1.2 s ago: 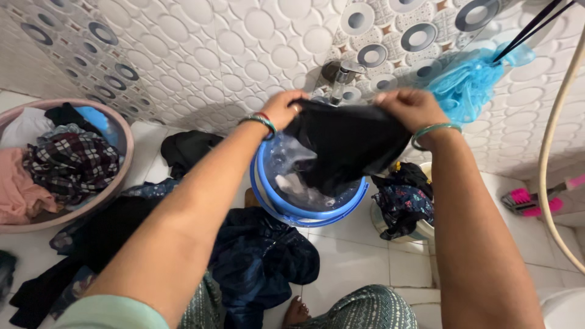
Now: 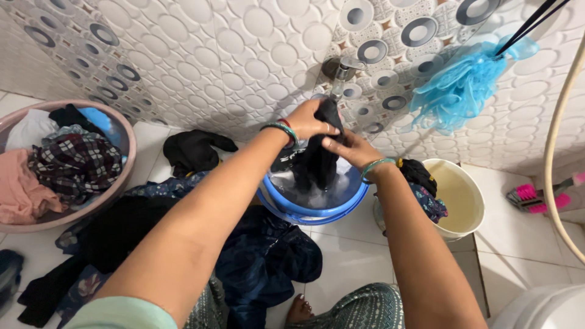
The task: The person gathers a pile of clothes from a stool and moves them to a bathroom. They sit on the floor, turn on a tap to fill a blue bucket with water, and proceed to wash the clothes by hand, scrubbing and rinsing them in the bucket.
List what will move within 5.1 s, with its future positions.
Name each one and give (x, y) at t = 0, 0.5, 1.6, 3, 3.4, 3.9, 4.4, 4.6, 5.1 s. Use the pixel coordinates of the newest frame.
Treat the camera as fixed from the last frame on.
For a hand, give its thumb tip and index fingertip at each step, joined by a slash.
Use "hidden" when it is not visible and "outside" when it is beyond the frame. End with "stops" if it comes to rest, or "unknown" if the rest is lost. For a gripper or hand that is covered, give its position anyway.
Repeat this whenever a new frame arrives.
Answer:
black garment with white lettering: (317, 154) (316, 160) (320, 164) (412, 185) (403, 171) stops
long black sock with blue band: hidden hidden hidden (313, 172) (311, 175) (309, 178) (331, 150) (366, 130) (430, 182)
left hand: (335, 132)/(338, 118) (300, 149)/(306, 122) (322, 141)/(319, 139) (375, 198)/(384, 191) (309, 157)/(313, 150) (299, 187)/(300, 177) (322, 184)/(323, 161) (334, 172)/(329, 164) (381, 197)/(385, 177)
right hand: (326, 144)/(330, 133) (335, 149)/(348, 138) (311, 159)/(320, 143) (408, 184)/(417, 180) (330, 166)/(333, 161) (310, 186)/(315, 171) (350, 118)/(346, 125) (409, 82)/(402, 92) (478, 166)/(489, 168)

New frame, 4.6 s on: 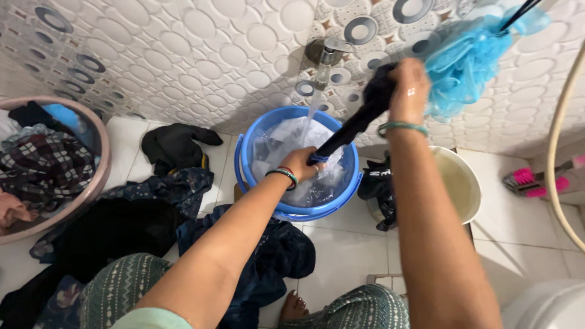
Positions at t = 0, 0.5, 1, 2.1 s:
long black sock with blue band: (356, 122) (427, 174) (412, 180) (412, 180)
small pale pink cloth: (263, 168) (263, 168) hidden (303, 150)
left hand: (324, 167)/(319, 157) (376, 191)/(379, 169) (292, 159)/(293, 156) (314, 102)/(314, 104)
right hand: (403, 65)/(396, 77) (478, 154)/(489, 155) (346, 162)/(345, 162) (312, 156)/(314, 148)

